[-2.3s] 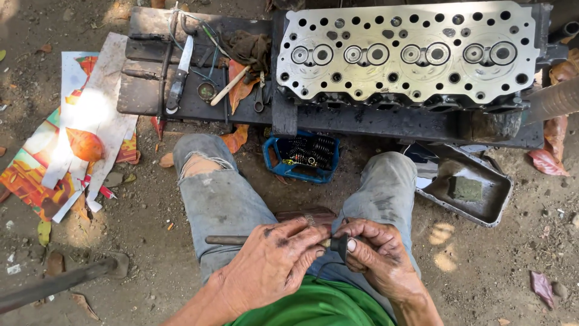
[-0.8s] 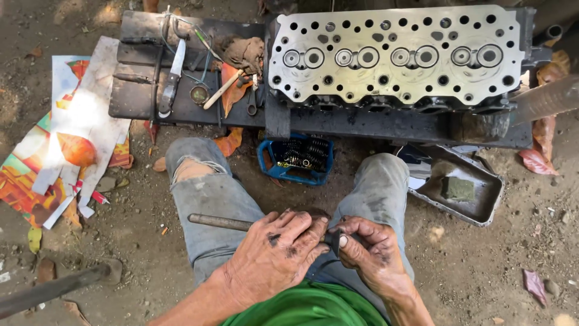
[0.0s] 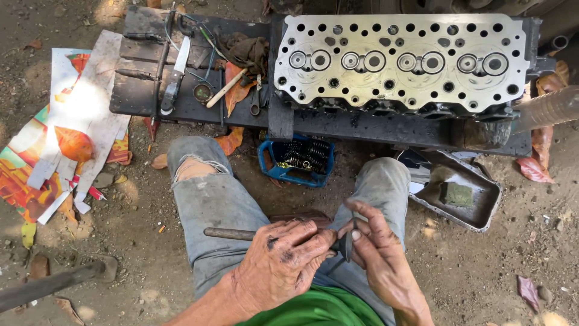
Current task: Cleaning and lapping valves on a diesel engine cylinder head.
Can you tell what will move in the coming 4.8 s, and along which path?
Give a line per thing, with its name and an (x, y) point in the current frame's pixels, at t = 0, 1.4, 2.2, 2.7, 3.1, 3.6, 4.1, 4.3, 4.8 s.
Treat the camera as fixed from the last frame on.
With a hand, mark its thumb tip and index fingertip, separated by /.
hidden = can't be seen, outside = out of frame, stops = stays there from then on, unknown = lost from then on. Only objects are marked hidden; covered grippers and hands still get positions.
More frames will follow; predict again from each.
dark wooden lapping stick: (269, 238) (270, 239) (286, 229) (258, 197) (263, 231) (259, 236) (255, 235) (259, 235) (266, 244)
black rubber suction cup: (345, 245) (344, 238) (311, 211) (271, 174) (314, 204) (326, 226) (326, 229) (329, 228) (336, 235)
thin black rubber strip: (337, 244) (336, 238) (318, 231) (362, 220) (325, 216) (319, 225) (318, 222) (322, 227) (320, 220)
left hand: (329, 249)/(332, 238) (329, 247)/(329, 231) (303, 227)/(307, 227) (273, 205)/(275, 177) (300, 218)/(303, 203) (314, 234)/(311, 226) (312, 238)/(313, 231) (314, 236)/(315, 228) (316, 246)/(315, 204)
right hand: (353, 235)/(347, 201) (339, 247)/(341, 242) (321, 244)/(315, 231) (385, 232)/(388, 231) (336, 213)/(341, 209) (336, 220)/(328, 220) (334, 225)/(326, 222) (337, 221)/(328, 222) (330, 231)/(327, 224)

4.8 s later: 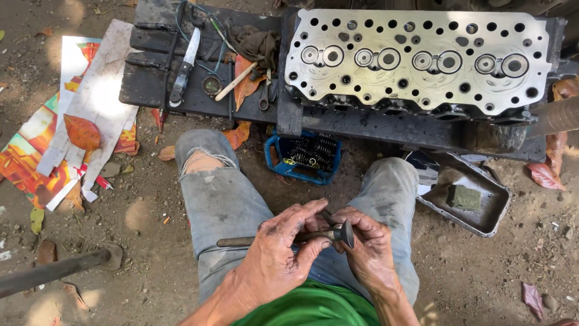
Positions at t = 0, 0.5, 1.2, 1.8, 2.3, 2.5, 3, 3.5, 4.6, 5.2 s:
dark wooden lapping stick: (276, 239) (274, 242) (275, 243) (275, 245) (275, 242) (276, 240) (260, 227) (259, 234) (264, 240) (269, 239)
black rubber suction cup: (345, 234) (345, 235) (341, 228) (343, 232) (341, 231) (339, 232) (326, 215) (329, 236) (325, 227) (324, 221)
thin black rubber strip: (329, 218) (332, 235) (332, 231) (335, 235) (333, 235) (331, 235) (328, 239) (324, 225) (318, 230) (317, 225)
left hand: (325, 244)/(326, 201) (325, 242)/(330, 219) (320, 239)/(328, 214) (322, 243)/(332, 227) (320, 242)/(334, 227) (322, 243)/(333, 226) (310, 221)/(318, 209) (312, 246)/(314, 246) (309, 235)/(318, 220) (309, 230)/(313, 222)
right hand: (337, 230)/(334, 222) (338, 241)/(336, 239) (334, 239)/(337, 231) (333, 243)/(340, 236) (335, 240)/(338, 232) (334, 241)/(337, 233) (333, 265)/(333, 265) (325, 214)/(334, 220) (324, 245)/(324, 227) (328, 238)/(324, 226)

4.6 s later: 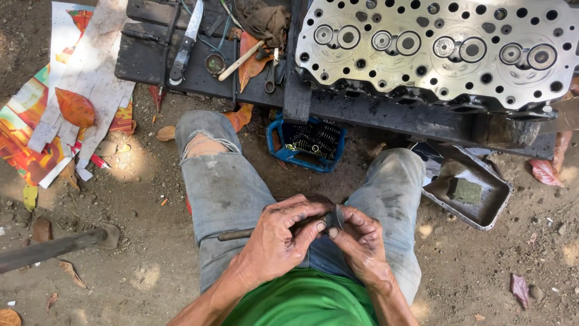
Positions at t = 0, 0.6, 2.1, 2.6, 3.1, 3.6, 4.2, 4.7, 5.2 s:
dark wooden lapping stick: (271, 230) (277, 229) (255, 203) (231, 205) hidden hidden hidden hidden (260, 6)
black rubber suction cup: (335, 218) (333, 212) (298, 193) hidden hidden hidden hidden hidden hidden
thin black rubber strip: (327, 221) (325, 215) (317, 218) (302, 214) hidden hidden hidden hidden hidden
left hand: (319, 226)/(330, 212) (319, 221)/(323, 213) (304, 194)/(311, 186) (258, 202)/(265, 195) (250, 29)/(250, 19) (236, 35)/(238, 33) (253, 20)/(256, 20) (300, 18)/(302, 12) (265, 1)/outside
right hand: (331, 235)/(332, 216) (335, 228)/(331, 216) (324, 251)/(323, 251) (336, 241)/(330, 238) (313, 168)/(317, 166) (299, 124)/(302, 129) (300, 105)/(304, 111) (331, 125)/(333, 130) (344, 135)/(350, 140)

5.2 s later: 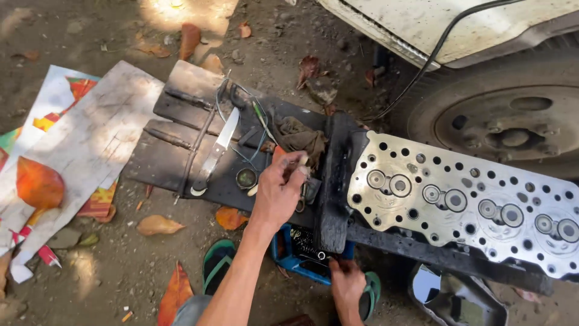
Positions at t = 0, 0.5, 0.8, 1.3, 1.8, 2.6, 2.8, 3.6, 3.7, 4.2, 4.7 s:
dark wooden lapping stick: (291, 168) (276, 167) (263, 156) (255, 159) (313, 236) (273, 189) (274, 168) (278, 158) (276, 157) (278, 156) (286, 179)
black rubber suction cup: hidden (295, 176) (283, 164) (270, 161) hidden hidden hidden (297, 186) (292, 185) (304, 179) (274, 154)
dirty brown rag: (300, 138) (300, 138) (300, 138) (307, 126) (303, 182) (346, 161) (327, 183) (323, 170) (324, 169) (326, 164) (332, 145)
left hand: (298, 168)/(305, 153) (293, 177)/(296, 169) (282, 163)/(282, 161) (265, 161)/(272, 153) (296, 175)/(306, 179) (275, 177)/(269, 163) (281, 178)/(259, 155) (309, 188)/(311, 181) (309, 187)/(305, 173) (317, 187)/(309, 181) (271, 156)/(277, 141)
right hand: (334, 263)/(338, 266) (304, 175)/(304, 179) (298, 149)/(299, 160) (315, 141)/(327, 134) (315, 206)/(314, 169) (358, 178)/(351, 172) (344, 187)/(344, 176) (310, 182)/(318, 171) (308, 184)/(321, 167) (319, 174)/(319, 167) (327, 141)/(328, 136)

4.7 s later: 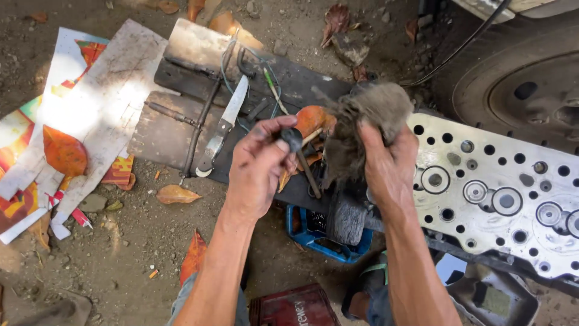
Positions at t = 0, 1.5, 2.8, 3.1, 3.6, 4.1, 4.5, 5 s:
dark wooden lapping stick: (306, 168) (322, 176) hidden (312, 207) stops
black rubber suction cup: (290, 139) hidden hidden (293, 170) (307, 138) (350, 148) stops
light wooden stick: (306, 141) (306, 141) hidden (353, 208) (496, 201) (470, 201) (451, 193) (432, 203)
dirty brown rag: (366, 127) (274, 126) stops
left hand: (287, 143)/(295, 122) (251, 155)/(241, 142) (299, 226)/(288, 220) (299, 167)/(305, 164) (310, 140)/(308, 140) (346, 147)/(345, 148) (343, 145)/(346, 148) (347, 147)/(351, 145)
right hand: (359, 121)/(361, 114) (331, 146)/(322, 128) (293, 206)/(291, 181) (333, 203)/(333, 196) (478, 190)/(471, 188) (451, 198)/(456, 198) (434, 189)/(434, 186) (402, 204)/(408, 197)

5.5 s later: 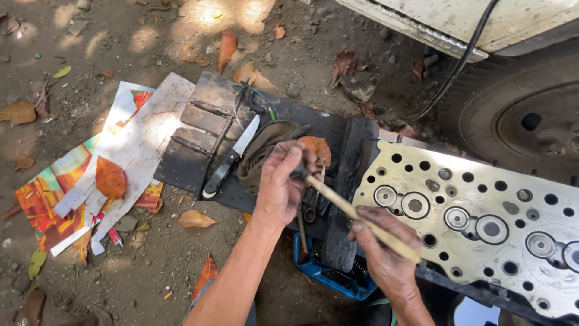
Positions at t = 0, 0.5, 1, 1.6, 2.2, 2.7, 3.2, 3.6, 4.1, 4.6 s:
black rubber suction cup: (299, 169) hidden hidden hidden hidden (312, 189) (439, 220) hidden hidden hidden
light wooden stick: (363, 219) (334, 221) (314, 215) (311, 217) (336, 222) (379, 206) (516, 210) (465, 204) hidden hidden
left hand: (297, 151)/(300, 150) (273, 139)/(289, 158) (266, 138)/(279, 157) (272, 132)/(281, 156) (308, 172)/(340, 169) (328, 159)/(333, 164) (406, 213)/(438, 195) (421, 218)/(435, 206) (421, 219)/(426, 214) (411, 222)/(424, 220)
right hand: (355, 229)/(358, 215) (347, 251)/(341, 218) (329, 239)/(324, 220) (326, 238)/(316, 227) (345, 232)/(349, 219) (413, 230)/(412, 204) (474, 213)/(489, 207) (436, 219)/(451, 215) (453, 212)/(447, 205) (473, 181)/(452, 220)

